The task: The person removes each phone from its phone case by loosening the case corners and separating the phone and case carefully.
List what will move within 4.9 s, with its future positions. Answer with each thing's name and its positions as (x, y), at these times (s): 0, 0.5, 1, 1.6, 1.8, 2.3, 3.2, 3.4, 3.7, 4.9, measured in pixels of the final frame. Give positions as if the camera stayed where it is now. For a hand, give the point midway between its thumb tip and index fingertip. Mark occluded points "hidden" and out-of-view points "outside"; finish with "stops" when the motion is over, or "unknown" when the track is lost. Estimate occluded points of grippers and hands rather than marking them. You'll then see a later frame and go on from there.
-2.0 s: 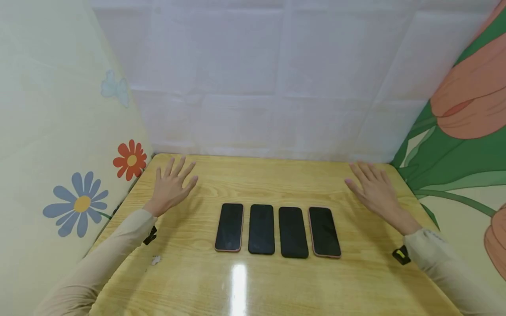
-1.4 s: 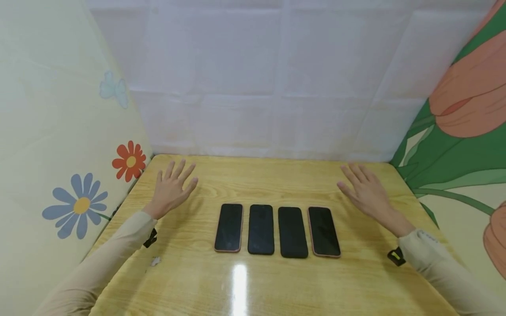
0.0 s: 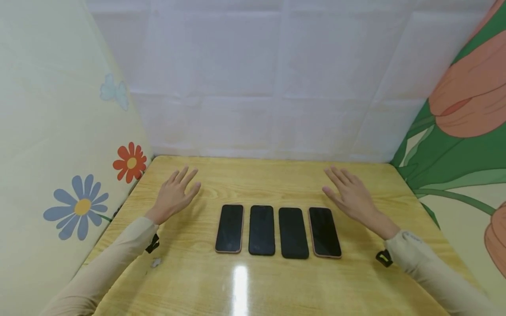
left hand: (198, 179) (198, 181) (200, 182) (201, 184) (201, 184) (199, 186) (201, 190) (201, 191) (203, 194) (204, 200)
right hand: (329, 180) (324, 183) (318, 185) (314, 186) (311, 185) (305, 188) (292, 193) (288, 195) (284, 197) (267, 201)

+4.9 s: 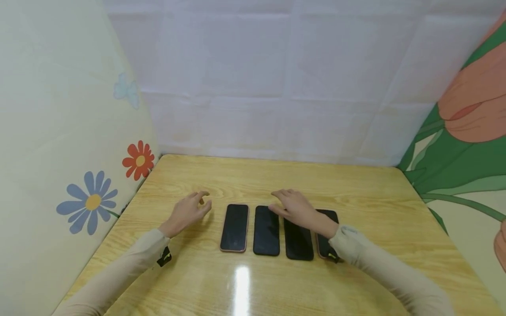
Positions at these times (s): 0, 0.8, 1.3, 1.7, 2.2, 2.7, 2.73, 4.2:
left hand: (210, 199) (214, 205) (217, 214) (220, 217) (222, 221) (228, 229) (228, 230) (232, 226)
right hand: (273, 202) (263, 208) (257, 210) (251, 211) (248, 214) (248, 215) (248, 215) (251, 206)

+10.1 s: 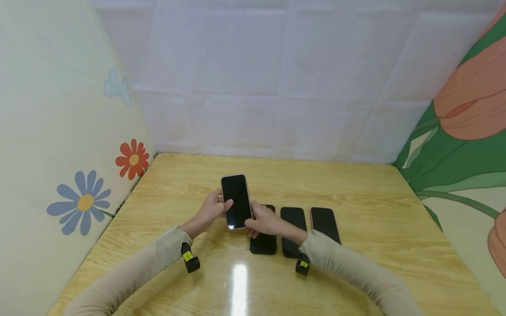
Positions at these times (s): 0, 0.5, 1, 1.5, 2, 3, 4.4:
right hand: (246, 221) (247, 221) (247, 221) (246, 221) (246, 218) (245, 216) (252, 206)

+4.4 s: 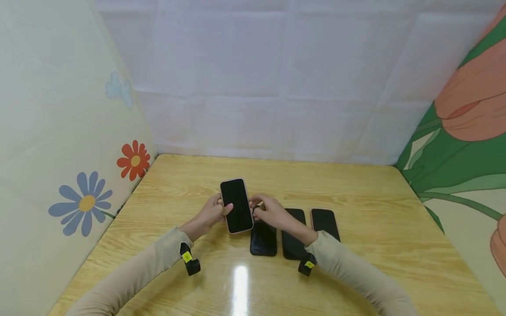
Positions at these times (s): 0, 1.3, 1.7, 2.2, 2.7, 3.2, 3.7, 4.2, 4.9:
smartphone with black screen: (236, 205) (237, 206) (239, 206) (239, 206) (239, 207) (239, 207) (240, 207) (243, 210) (248, 207)
pink phone case: (236, 206) (237, 207) (239, 207) (239, 207) (239, 208) (239, 208) (240, 208) (241, 211) (233, 216)

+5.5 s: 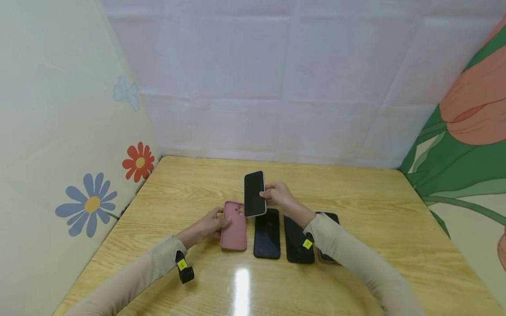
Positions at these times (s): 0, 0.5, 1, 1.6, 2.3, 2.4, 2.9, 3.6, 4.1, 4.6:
smartphone with black screen: (255, 194) (251, 185) (249, 184) (244, 185) stops
left hand: (228, 217) (225, 215) (227, 218) (225, 222) (224, 222) (224, 221) (230, 219) (237, 223) (242, 222) (244, 223)
right hand: (262, 192) (258, 184) (256, 183) (253, 185) (249, 184) (249, 184) (251, 185) (254, 191) (258, 197) (264, 206)

